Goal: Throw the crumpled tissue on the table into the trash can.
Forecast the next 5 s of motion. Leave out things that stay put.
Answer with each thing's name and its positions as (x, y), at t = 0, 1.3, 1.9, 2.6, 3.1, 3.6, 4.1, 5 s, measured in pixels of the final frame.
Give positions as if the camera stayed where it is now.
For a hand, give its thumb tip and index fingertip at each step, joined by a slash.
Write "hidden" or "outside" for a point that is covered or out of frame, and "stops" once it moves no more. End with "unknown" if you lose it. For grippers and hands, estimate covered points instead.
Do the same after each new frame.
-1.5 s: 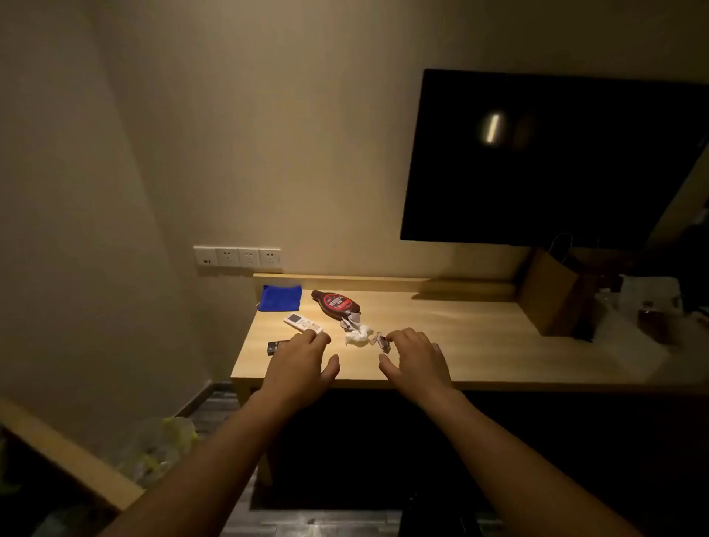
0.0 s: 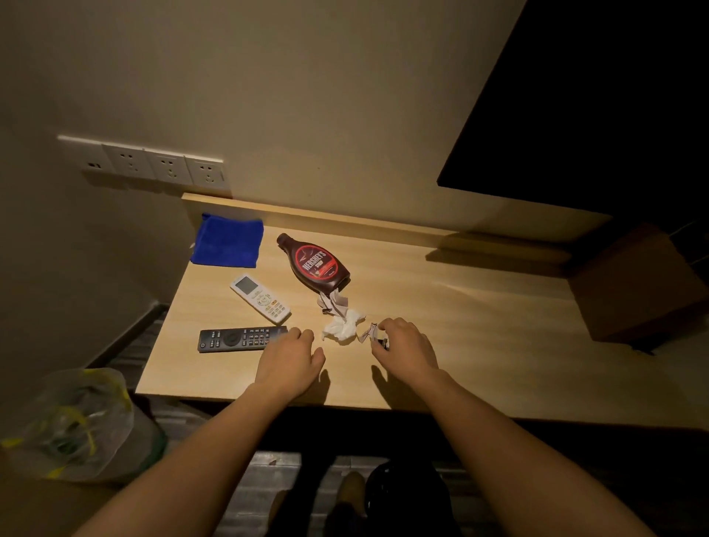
small crumpled paper scrap: (374, 333) (379, 344) (420, 451) (394, 496) (394, 496) (394, 496) (394, 496) hidden
crumpled white tissue: (343, 326) (343, 326) (343, 326) (343, 326) (342, 325) (356, 331) (420, 432) hidden
left hand: (318, 344)/(309, 341) (351, 367)/(310, 339) stops
right hand: (375, 339)/(380, 328) (389, 351)/(393, 354) (430, 470)/(433, 473) (420, 429)/(424, 428) (348, 323)/(361, 339) (365, 332)/(369, 343) (431, 437)/(434, 448) (419, 416)/(421, 425)

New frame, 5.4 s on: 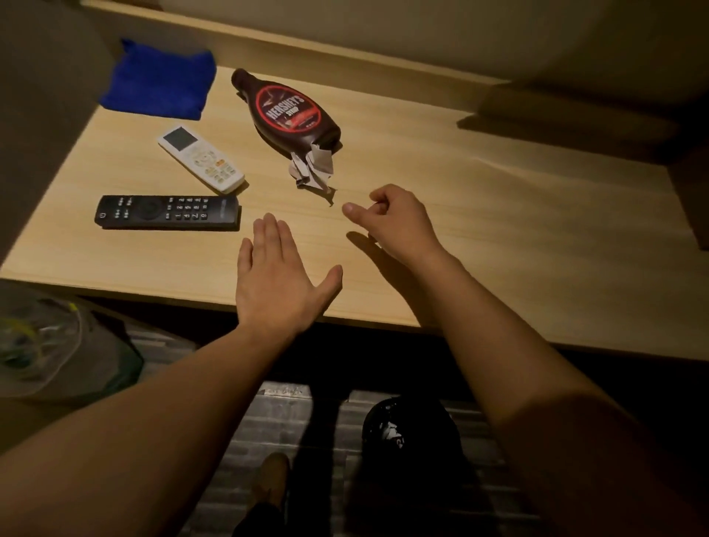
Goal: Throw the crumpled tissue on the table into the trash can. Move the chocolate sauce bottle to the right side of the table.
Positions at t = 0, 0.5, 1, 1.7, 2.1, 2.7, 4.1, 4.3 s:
larger crumpled printed paper: (312, 168) (316, 166) (387, 234) (442, 450) (400, 471) (400, 471) hidden hidden
Hershey's chocolate syrup bottle: (287, 113) (287, 113) (287, 113) (287, 113) (287, 113) (287, 113) (292, 125) (292, 132)
left hand: (336, 260)/(276, 218) (334, 262)/(275, 219) (337, 262)/(276, 219) (340, 264)/(275, 219) (339, 264)/(277, 218) (313, 299)/(283, 248) (298, 110)/(264, 127) (303, 112)/(274, 127)
right hand: (344, 201)/(369, 194) (315, 174)/(320, 173) (385, 243)/(386, 230) (433, 447)/(434, 447) (434, 446)/(446, 451) (378, 327)/(410, 270) (315, 101)/(321, 85) (297, 96)/(306, 88)

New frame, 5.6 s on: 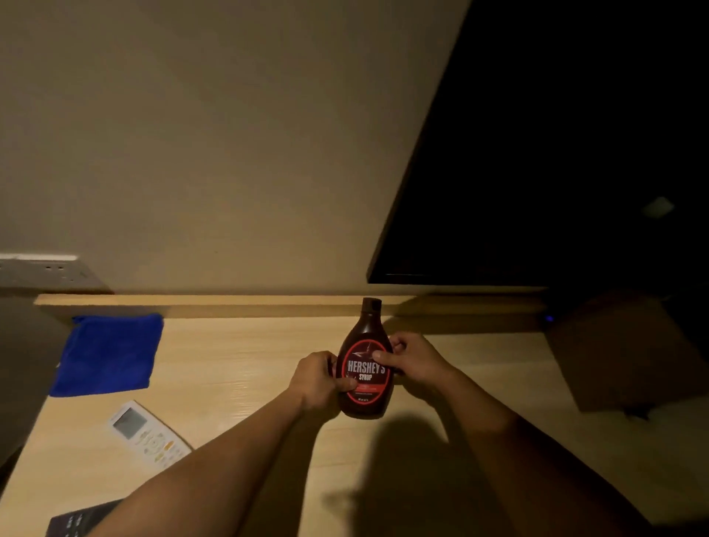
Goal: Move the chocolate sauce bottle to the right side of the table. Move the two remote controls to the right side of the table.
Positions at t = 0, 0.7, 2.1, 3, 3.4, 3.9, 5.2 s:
Hershey's chocolate syrup bottle: (364, 363) (432, 354) (447, 347) stops
black remote control: (86, 520) (86, 520) (86, 520) (86, 520) (121, 513) (135, 501) (461, 424)
left hand: (353, 385)/(341, 374) (420, 368)/(412, 348) (342, 401)/(317, 357) outside outside outside (323, 483)/(284, 433)
right hand: (373, 353)/(383, 351) (447, 358)/(458, 349) (380, 403)/(404, 379) outside/(187, 478) (161, 534)/(174, 497) (166, 535)/(185, 502) (456, 458)/(471, 462)

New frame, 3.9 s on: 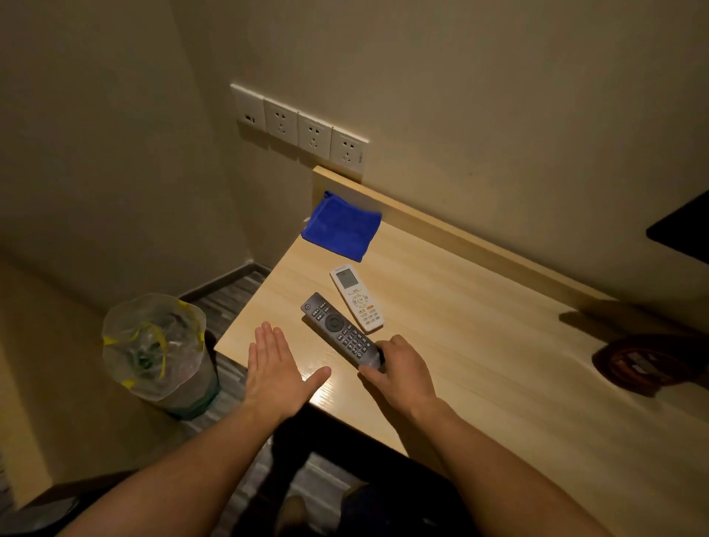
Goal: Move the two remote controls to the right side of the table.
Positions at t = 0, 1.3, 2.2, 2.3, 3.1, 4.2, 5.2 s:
black remote control: (342, 330) (636, 443) stops
white remote control: (357, 297) (357, 297) (357, 297) (357, 297) (358, 297) (581, 405) (602, 413)
left hand: (330, 365)/(273, 325) (475, 408)/(450, 351) (420, 374)/(391, 316) (389, 361)/(352, 309) (360, 346)/(316, 305) (481, 395)/(456, 338) (491, 401)/(468, 346)
right hand: (361, 363)/(372, 352) (620, 470)/(633, 485) (489, 372)/(528, 357) (452, 352)/(487, 337) (360, 314)/(373, 314) (587, 428)/(583, 433) (598, 435)/(611, 451)

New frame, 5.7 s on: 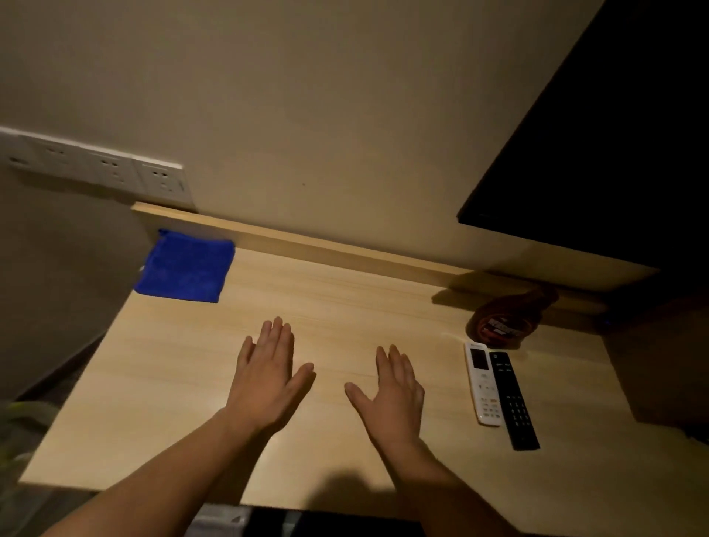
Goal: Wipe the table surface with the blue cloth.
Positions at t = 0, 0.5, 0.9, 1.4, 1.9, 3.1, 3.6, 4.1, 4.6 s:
blue cloth: (185, 267) (185, 267) (188, 266) (184, 274) (155, 331) (173, 424) (239, 279) (241, 278) (223, 339)
left hand: (310, 359)/(287, 322) (204, 289)/(190, 261) (221, 264)/(211, 239) (221, 271)/(210, 243) (196, 328)/(183, 294) (165, 410)/(171, 402) (262, 271)/(256, 262) (282, 287)/(262, 253) (267, 348)/(247, 309)
right hand: (349, 380)/(381, 346) (242, 356)/(278, 311) (237, 361)/(272, 314) (243, 358)/(276, 316) (244, 356)/(278, 314) (297, 404)/(321, 362) stops

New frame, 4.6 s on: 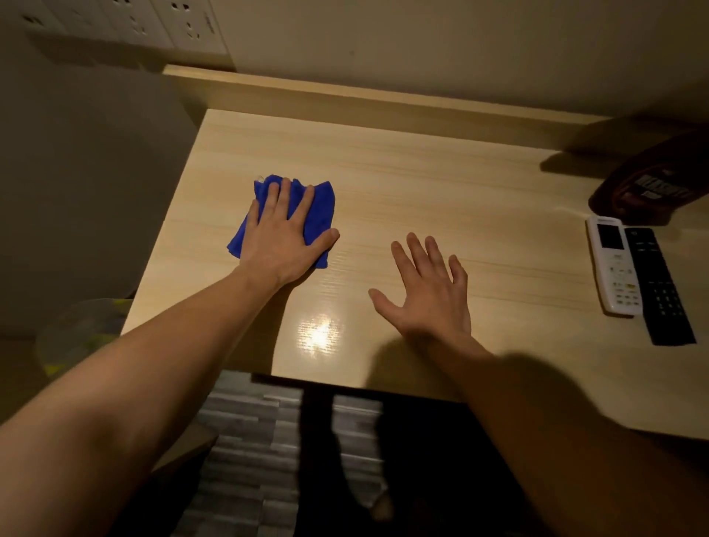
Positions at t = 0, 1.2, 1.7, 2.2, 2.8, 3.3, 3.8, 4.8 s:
blue cloth: (285, 221) (343, 293) (368, 159) (368, 180) (359, 268) (351, 336) (411, 281) (435, 185)
left hand: (335, 227)/(307, 185) (353, 281)/(352, 261) (404, 153)/(390, 129) (407, 181)/(390, 148) (402, 274)/(383, 229) (394, 342)/(372, 293) (421, 269)/(413, 264) (475, 195)/(462, 161)
right hand: (375, 287)/(399, 241) (434, 298)/(461, 250) (433, 299)/(458, 249) (431, 302)/(459, 251) (432, 297)/(461, 248) (464, 306)/(493, 252) (495, 317)/(521, 267) (487, 318)/(519, 270)

